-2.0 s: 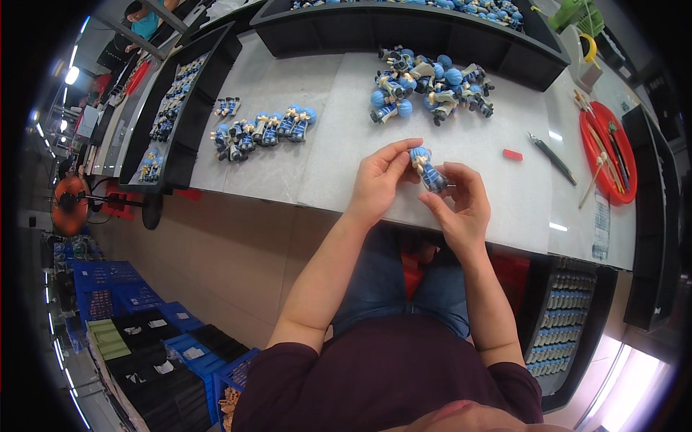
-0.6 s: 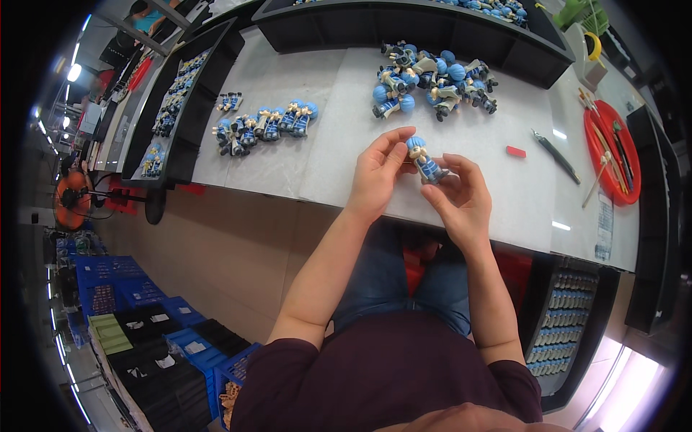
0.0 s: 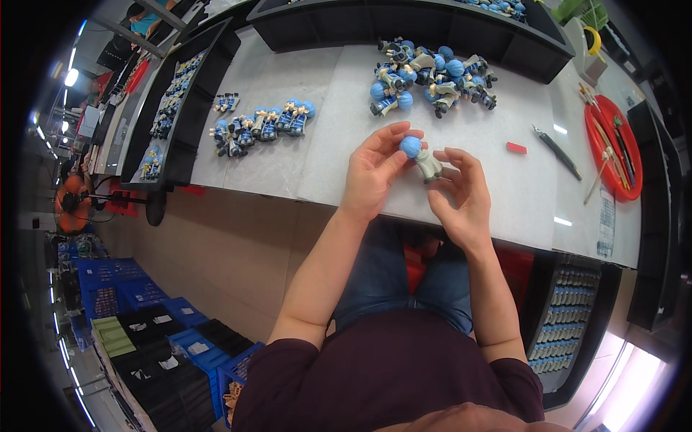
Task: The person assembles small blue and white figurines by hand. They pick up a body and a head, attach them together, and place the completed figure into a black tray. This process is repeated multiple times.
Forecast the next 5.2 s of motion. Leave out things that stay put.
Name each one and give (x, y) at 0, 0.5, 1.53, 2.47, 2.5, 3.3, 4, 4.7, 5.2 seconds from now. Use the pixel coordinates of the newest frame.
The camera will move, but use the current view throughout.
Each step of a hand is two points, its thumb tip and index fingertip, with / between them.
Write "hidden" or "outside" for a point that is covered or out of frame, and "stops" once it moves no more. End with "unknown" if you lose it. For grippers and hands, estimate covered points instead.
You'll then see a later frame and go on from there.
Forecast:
blue-haired figurine: (421, 159) (420, 159) (590, 303) (527, 381) (527, 381) hidden hidden hidden hidden
blue-haired figurine: hidden hidden hidden hidden hidden hidden (435, 142) (433, 159) (433, 160)
small red eraser block: (517, 148) (517, 148) (517, 148) (517, 148) (517, 148) (517, 148) (517, 148) (498, 148) (478, 169)
left hand: (406, 152)/(406, 124) (405, 155)/(409, 122) (381, 142)/(390, 127) (375, 136)/(383, 123) (377, 136)/(384, 123) (417, 164)/(425, 151) (413, 145)/(417, 122) (418, 152)/(426, 132) (420, 154)/(429, 134)
right hand: (431, 192)/(447, 152) (429, 186)/(447, 150) (580, 307)/(597, 304) (528, 380)/(531, 378) (528, 380)/(531, 378) (539, 200)/(541, 183) (453, 157)/(458, 138) (499, 154)/(499, 139) (489, 161)/(475, 149)

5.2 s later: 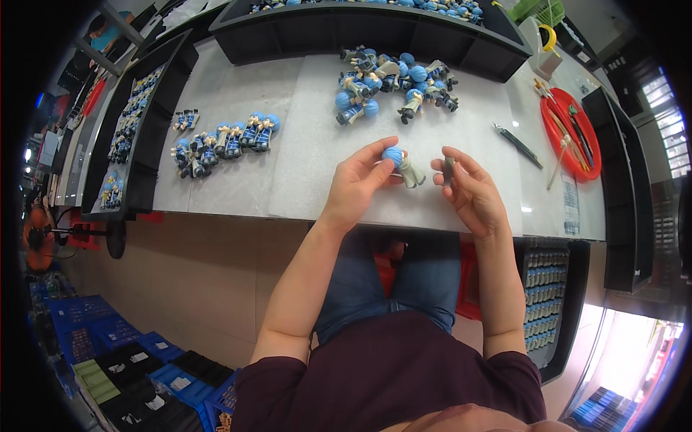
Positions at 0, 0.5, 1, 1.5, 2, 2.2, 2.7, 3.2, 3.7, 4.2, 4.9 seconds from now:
blue-haired figurine: (402, 165) (403, 171) (407, 174) (408, 176) (408, 178) (407, 178) (407, 175) (407, 178) (405, 170) (399, 162) (399, 164)
small red eraser block: (448, 170) (428, 168) (420, 167) (424, 170) (419, 177) (418, 176) (416, 174) (438, 162) (475, 162) stops
left hand: (390, 160)/(397, 140) (395, 162)/(401, 143) (399, 168)/(406, 149) (400, 169)/(406, 152) (402, 172)/(407, 153) (401, 172)/(406, 153) (403, 169)/(408, 152) (401, 171)/(407, 153) (398, 161)/(403, 150) (383, 149)/(393, 139) (385, 154)/(391, 138)
right hand: (457, 161)/(442, 150) (431, 168)/(427, 152) (423, 163)/(432, 155) (429, 167)/(440, 165) (425, 169)/(437, 170) (425, 169)/(439, 170) (423, 171)/(433, 171) (443, 157)/(452, 157) (414, 200)/(416, 167) (430, 168)/(408, 163) (422, 172)/(409, 162)

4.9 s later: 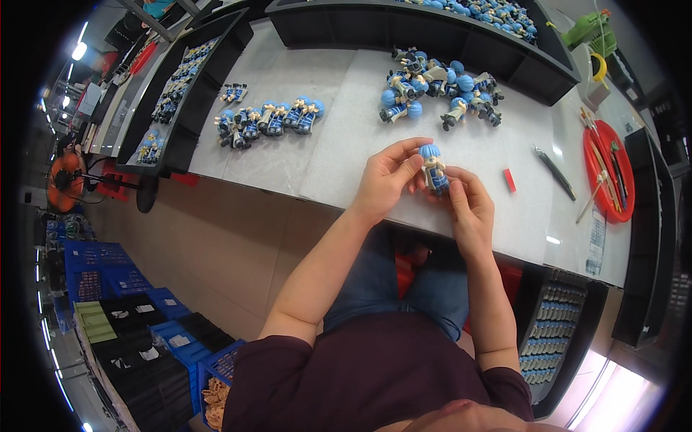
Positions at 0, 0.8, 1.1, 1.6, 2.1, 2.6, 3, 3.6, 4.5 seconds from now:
blue-haired figurine: (434, 168) (431, 172) (431, 168) (343, 114) (267, 108) stops
blue-haired figurine: (401, 112) (401, 112) (401, 112) (401, 112) (401, 112) (409, 121) (427, 171) stops
left hand: (421, 157)/(430, 142) (417, 156)/(431, 143) (417, 153)/(425, 136) (362, 120)/(333, 91) (274, 108)/(262, 99) (299, 122)/(293, 107) (409, 152)/(427, 144) stops
right hand: (455, 180)/(444, 168) (445, 188)/(442, 172) (446, 185)/(444, 169) (446, 188)/(442, 173) (419, 182)/(419, 162) (415, 130)/(403, 115) (439, 198)/(438, 189) (434, 202)/(437, 185) (432, 198)/(435, 185)

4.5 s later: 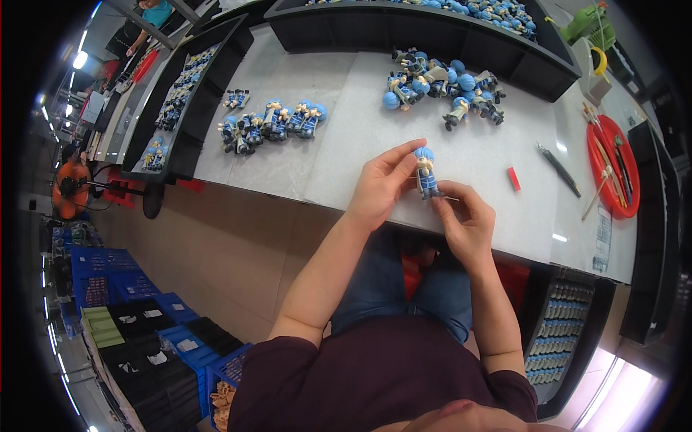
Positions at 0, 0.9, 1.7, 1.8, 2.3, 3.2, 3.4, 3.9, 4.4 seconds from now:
blue-haired figurine: (426, 173) (249, 113) (253, 123) (253, 123) (253, 123) (253, 123) (253, 123) hidden hidden
blue-haired figurine: hidden hidden (416, 91) (400, 114) (399, 150) (396, 150) (397, 147) (293, 109) hidden
left hand: (412, 156)/(425, 143) (254, 113)/(244, 103) (359, 138)/(360, 120) (373, 130)/(377, 114) (386, 137)/(395, 123) (382, 136)/(387, 120) (407, 153)/(393, 123) (293, 109)/(285, 89) (303, 120)/(290, 97)
right hand: (437, 200)/(439, 186) (432, 203)/(438, 185) (411, 111)/(409, 103) (411, 136)/(411, 127) (408, 181)/(409, 170) (426, 173)/(425, 162) (428, 172)/(427, 161) (428, 173)/(429, 157) (467, 41)/(477, 25)

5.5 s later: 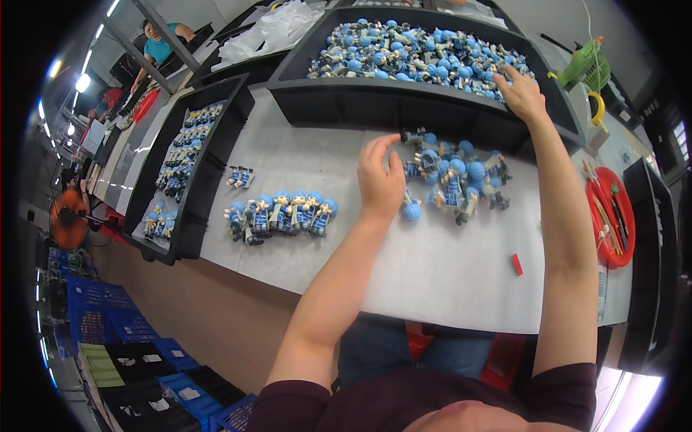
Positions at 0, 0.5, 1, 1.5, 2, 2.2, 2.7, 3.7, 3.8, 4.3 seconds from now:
blue-haired figurine: hidden hidden hidden hidden (365, 45) (369, 49) (367, 53) (384, 123) stops
left hand: (392, 154)/(397, 138) (408, 152)/(411, 141) (423, 154)/(421, 143) (423, 158)/(420, 145) (424, 157)/(422, 146) (423, 157)/(421, 146) (419, 155)/(418, 145) (374, 140)/(382, 124) (374, 140)/(383, 125) (381, 142)/(382, 124)
right hand: (493, 78)/(499, 77) (492, 86)/(502, 79) (489, 90)/(493, 63) (372, 67)/(339, 51) (360, 30)/(363, 35) (364, 34)/(362, 39) (364, 38)/(365, 41) (394, 98)/(387, 116) (395, 99)/(388, 116) (396, 99)/(385, 107)

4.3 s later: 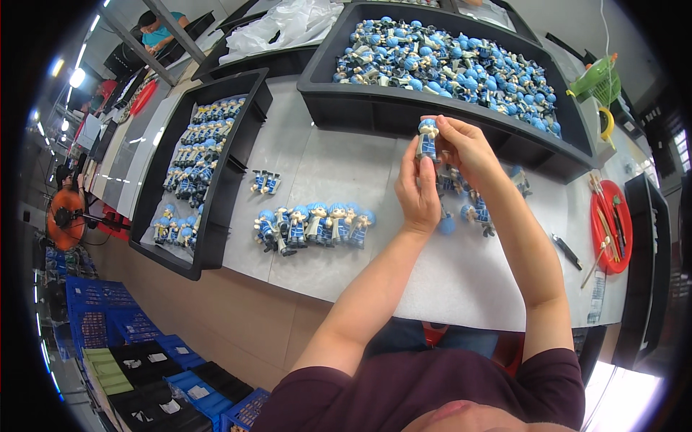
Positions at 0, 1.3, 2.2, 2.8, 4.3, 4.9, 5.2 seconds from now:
blue-haired figurine: (428, 139) (425, 137) (507, 260) (489, 294) stops
left hand: (424, 160)/(421, 139) (430, 156)/(422, 139) (503, 221)/(509, 225) (487, 289)/(494, 266) (483, 286)/(487, 264) stops
right hand: (439, 117)/(424, 121) (451, 160)/(437, 140) (511, 288)/(523, 272) (491, 313)/(495, 295) stops

